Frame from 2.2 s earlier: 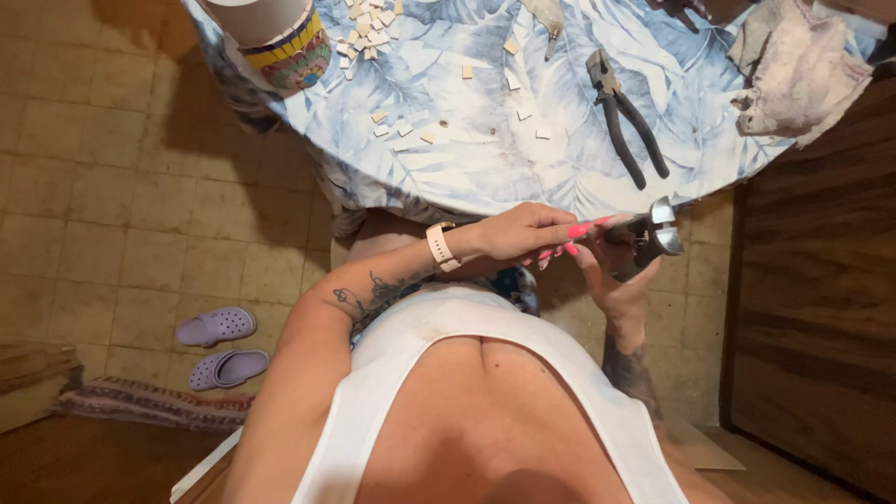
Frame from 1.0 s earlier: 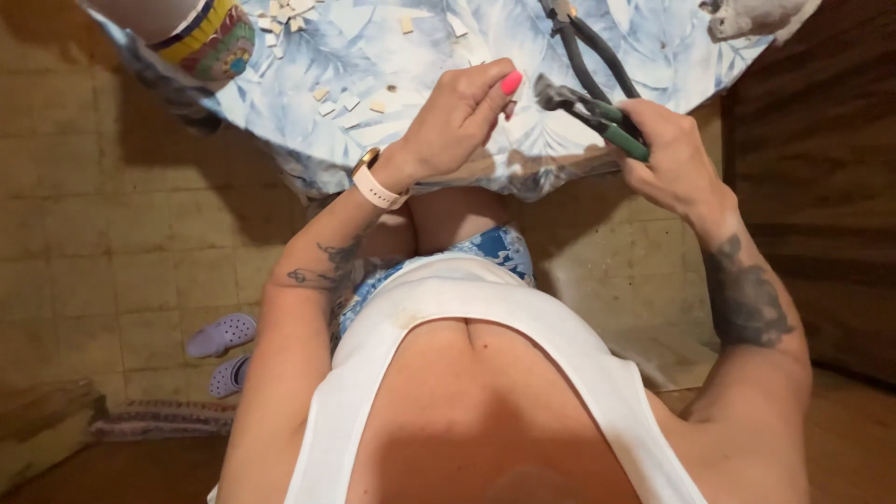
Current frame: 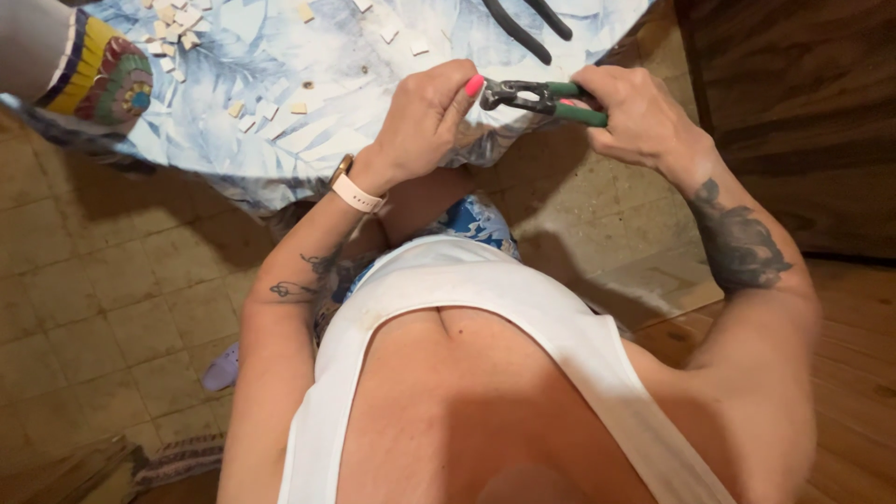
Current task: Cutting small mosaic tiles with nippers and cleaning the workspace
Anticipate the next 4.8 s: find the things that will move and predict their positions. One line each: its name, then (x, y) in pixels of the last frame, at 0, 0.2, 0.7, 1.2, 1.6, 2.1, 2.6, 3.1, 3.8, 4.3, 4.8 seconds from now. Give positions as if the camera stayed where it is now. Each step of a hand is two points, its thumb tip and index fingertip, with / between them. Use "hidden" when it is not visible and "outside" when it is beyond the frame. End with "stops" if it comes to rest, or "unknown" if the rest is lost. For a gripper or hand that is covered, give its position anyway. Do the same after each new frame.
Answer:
green-handled tile nippers: (540, 99) (573, 122) (587, 129) (582, 130) (585, 135) (581, 133) stops
small white mosaic tile: (482, 91) (520, 107) (533, 116) (530, 116) stops
left hand: (477, 83)/(463, 109) (516, 98)/(496, 121) (531, 105)/(507, 129) (527, 109)/(506, 129) (528, 106)/(507, 131) (525, 107)/(504, 129) stops
right hand: (598, 119)/(584, 102) (606, 133)/(613, 131) (618, 146)/(613, 131) (614, 147)/(613, 141) (611, 148)/(610, 140) (614, 152)/(604, 135) (610, 149)/(608, 147) (607, 155)/(597, 144) (604, 148)/(606, 151) (608, 157)/(598, 143) (605, 158)/(596, 143)

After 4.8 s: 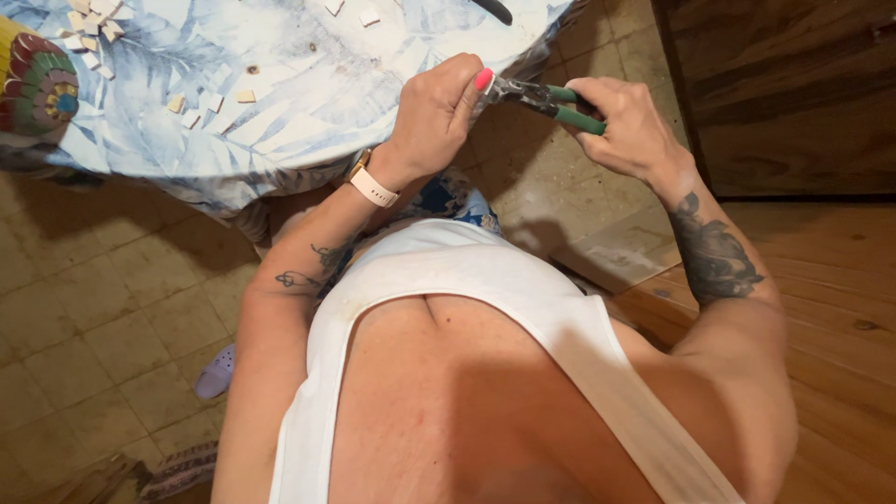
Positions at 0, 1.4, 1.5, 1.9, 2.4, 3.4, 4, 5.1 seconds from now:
green-handled tile nippers: (546, 101) (546, 106) (546, 104) (546, 105) (545, 105) (563, 80) (570, 59) (540, 99)
small white mosaic tile: (489, 84) (490, 92) (488, 92) (489, 95) (486, 93) (497, 87) (502, 68) (483, 71)
left hand: (482, 77)/(467, 105) (484, 83)/(465, 108) (484, 83)/(464, 109) (485, 84)/(467, 111) (481, 85)/(467, 112) (492, 78)/(494, 117) (491, 67)/(516, 97) (475, 64)/(461, 107)
right hand: (577, 119)/(566, 105) (578, 121)/(564, 110) (584, 126)/(568, 113) (580, 124)/(567, 112) (576, 124)/(564, 111) (544, 115)/(554, 108) (508, 76)/(519, 67) (565, 119)/(559, 108)

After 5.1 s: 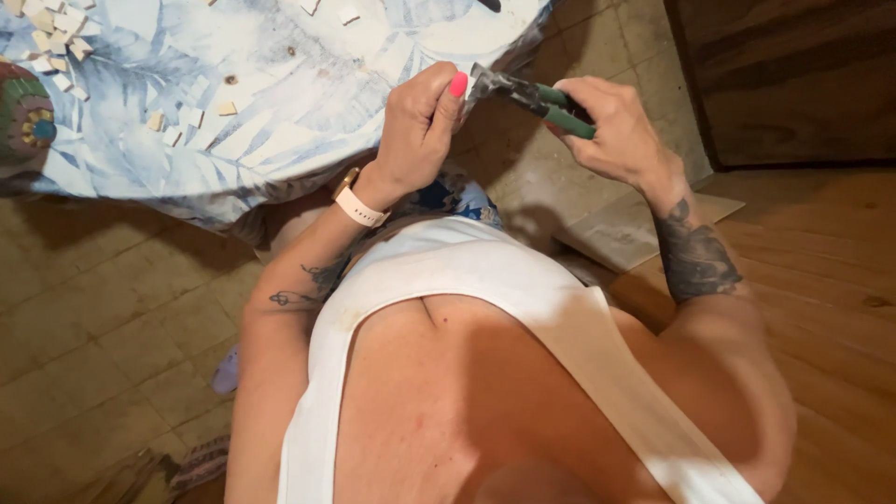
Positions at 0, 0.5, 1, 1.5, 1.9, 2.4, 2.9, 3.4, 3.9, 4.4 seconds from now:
green-handled tile nippers: (532, 99) (525, 109) (530, 116) (548, 117) (552, 113) (552, 116) (549, 116) stops
small white mosaic tile: (468, 85) (458, 97) (461, 119) (481, 119) (489, 118) (488, 120) (484, 121) (485, 123) (480, 126) (475, 126)
left hand: (459, 81)/(447, 122) (451, 87)/(441, 114) (463, 107)/(445, 126) (476, 104)/(465, 125) (482, 105)/(467, 126) (482, 108)/(462, 126) (481, 108)/(462, 122) (480, 109)/(459, 126) stops
right hand: (559, 119)/(552, 108) (551, 127)/(542, 113) (573, 125)/(563, 116) (580, 125)/(588, 125) (587, 129)/(580, 115) (582, 133)/(573, 113) (586, 130)/(573, 116) (588, 135)/(572, 114) (578, 134)/(578, 126) (567, 132)/(566, 132)

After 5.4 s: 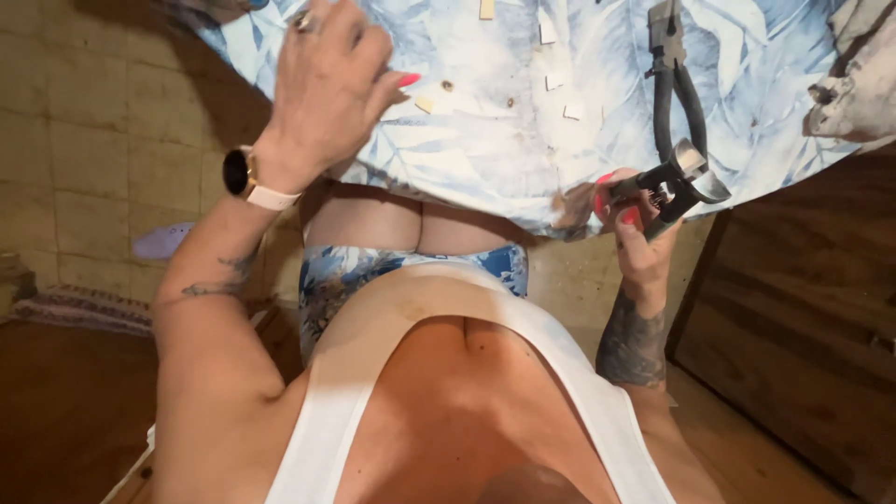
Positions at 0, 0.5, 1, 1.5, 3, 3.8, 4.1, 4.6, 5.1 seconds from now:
green-handled tile nippers: (671, 192) (666, 166) (657, 203) (649, 253) (665, 294) (668, 297) (668, 300) (717, 305) (713, 310)
small white mosaic tile: hidden hidden (567, 105) (641, 236) (663, 270) (656, 274) (659, 278) (669, 287) (658, 301)
left hand: (418, 73)/(380, 59) outside/(459, 1) (571, 109)/(534, 121) (651, 234)/(600, 235) (673, 270)/(639, 264) (668, 275)/(634, 267) (671, 281)/(634, 270) (675, 286)/(647, 297) (674, 297)/(630, 314)
right hand: (619, 214)/(617, 184) (614, 196)/(610, 165) (603, 230)/(600, 204) (653, 279)/(658, 262) (677, 325)/(672, 315) (675, 331)/(668, 319) (677, 330)/(672, 322) (644, 296)/(682, 298) (652, 300)/(686, 297)

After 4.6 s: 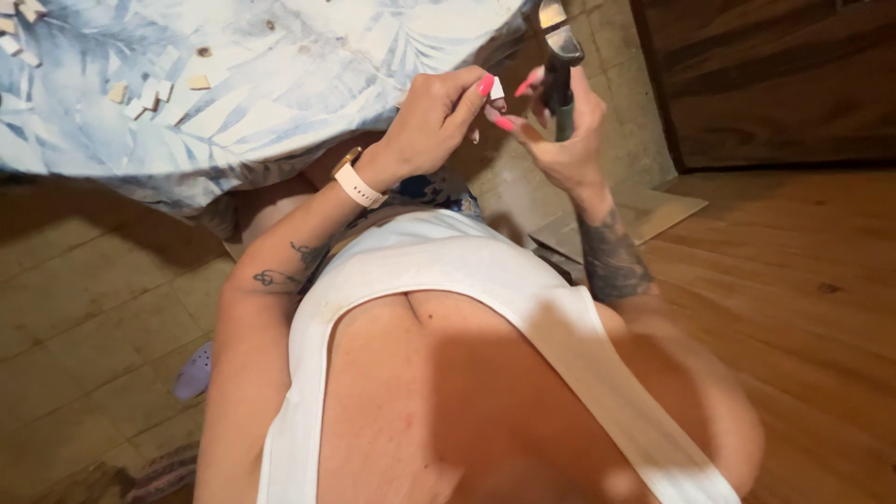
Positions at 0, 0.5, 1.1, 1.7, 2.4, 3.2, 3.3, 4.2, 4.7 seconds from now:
green-handled tile nippers: (559, 73) (551, 78) (549, 81) (538, 113) (544, 116) (551, 117) stops
small white mosaic tile: (496, 88) (500, 108) (488, 112) (486, 86) (485, 97) (497, 96) stops
left hand: (492, 81)/(495, 113) (495, 91)/(496, 141) (487, 105)/(483, 146) (481, 79)/(460, 109) (482, 87)/(465, 106) (493, 88)/(481, 106) (495, 88)/(483, 106) (500, 85)/(490, 101) (496, 85)/(487, 98)
right hand: (499, 116)/(528, 91) (499, 113)/(521, 85) (542, 115)/(536, 92) (556, 133)/(556, 113) (567, 134)/(569, 127) (576, 135)/(582, 132) (580, 138)/(584, 133) (573, 134)/(575, 126) (573, 133)/(571, 117)

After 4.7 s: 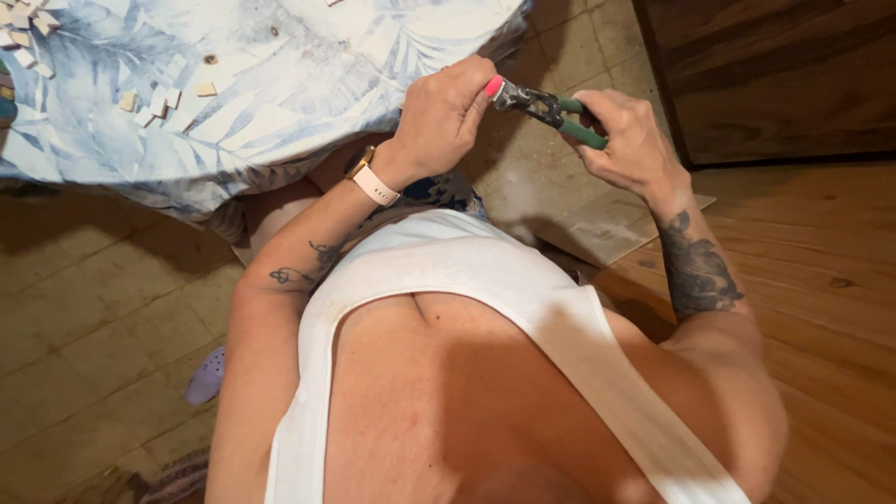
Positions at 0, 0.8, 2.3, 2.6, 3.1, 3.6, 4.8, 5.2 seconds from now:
right hand: (573, 129)/(571, 113) (574, 129)/(567, 113) (568, 132)/(564, 123) (571, 133)/(567, 131) (566, 134)/(557, 118) (568, 134)/(563, 129) (561, 138)/(564, 136) (557, 140)/(559, 132)

